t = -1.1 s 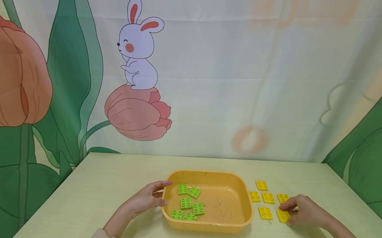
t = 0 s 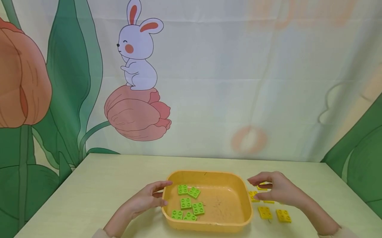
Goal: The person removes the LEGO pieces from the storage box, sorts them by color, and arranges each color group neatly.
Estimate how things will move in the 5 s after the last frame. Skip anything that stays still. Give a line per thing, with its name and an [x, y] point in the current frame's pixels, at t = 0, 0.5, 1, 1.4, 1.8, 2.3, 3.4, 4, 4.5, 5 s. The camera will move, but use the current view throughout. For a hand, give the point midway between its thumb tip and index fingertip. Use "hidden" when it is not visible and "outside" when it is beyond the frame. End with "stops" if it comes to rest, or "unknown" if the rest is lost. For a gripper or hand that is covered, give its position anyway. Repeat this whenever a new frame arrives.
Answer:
green LEGO plate: [198, 208] [198, 208] [198, 208] [198, 208] [198, 208] [199, 207] [253, 201] [283, 214] [299, 206] [306, 198]
right hand: [245, 183] [215, 188] [199, 197] [196, 200] [197, 202] [197, 201] [246, 196] [274, 206] [290, 200] [297, 192]

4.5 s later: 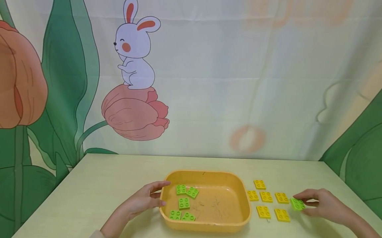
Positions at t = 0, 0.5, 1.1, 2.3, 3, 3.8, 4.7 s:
green LEGO plate: [297, 204] [304, 196] [304, 192] [300, 187] stops
right hand: [288, 198] [295, 190] [296, 187] [292, 177] [240, 177] [191, 207] [188, 211]

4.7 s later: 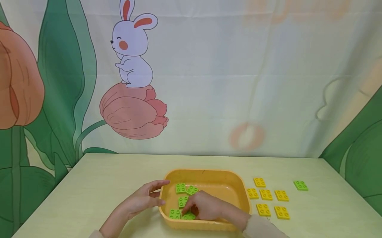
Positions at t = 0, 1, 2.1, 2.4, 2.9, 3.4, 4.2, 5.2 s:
green LEGO plate: [188, 216] [211, 196] [282, 183] [293, 186] [300, 193] [297, 196] stops
right hand: [188, 209] [209, 191] [273, 178] [284, 182] [291, 188] [289, 191] [288, 190] [251, 175]

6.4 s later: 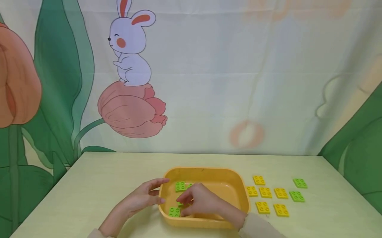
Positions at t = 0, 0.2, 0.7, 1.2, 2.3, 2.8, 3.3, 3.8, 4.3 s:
green LEGO plate: [174, 212] [174, 212] [174, 212] [175, 213] [233, 184] [271, 181] [300, 185] [311, 193] [312, 197]
right hand: [180, 201] [177, 203] [176, 206] [177, 205] [231, 180] [264, 176] [292, 179] [302, 186] [303, 189]

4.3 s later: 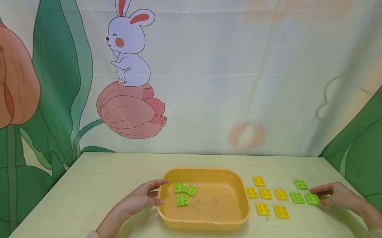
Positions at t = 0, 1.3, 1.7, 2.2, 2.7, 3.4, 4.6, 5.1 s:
green LEGO plate: [182, 200] [182, 200] [182, 200] [182, 200] [182, 200] [182, 200] [193, 195] [229, 179]
right hand: [304, 191] [281, 174] [249, 173] [210, 179] [187, 189] [180, 196] [194, 189] [227, 175]

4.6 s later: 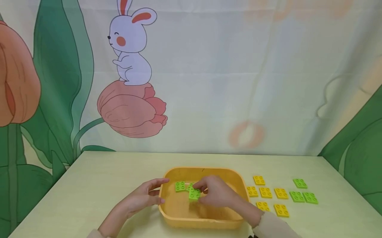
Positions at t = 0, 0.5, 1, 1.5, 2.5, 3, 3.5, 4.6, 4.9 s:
green LEGO plate: [194, 194] [230, 178] [270, 177] [304, 183] [326, 198] stops
right hand: [195, 188] [228, 174] [263, 172] [295, 178] [316, 191] [315, 191] [314, 181] [229, 172] [209, 177]

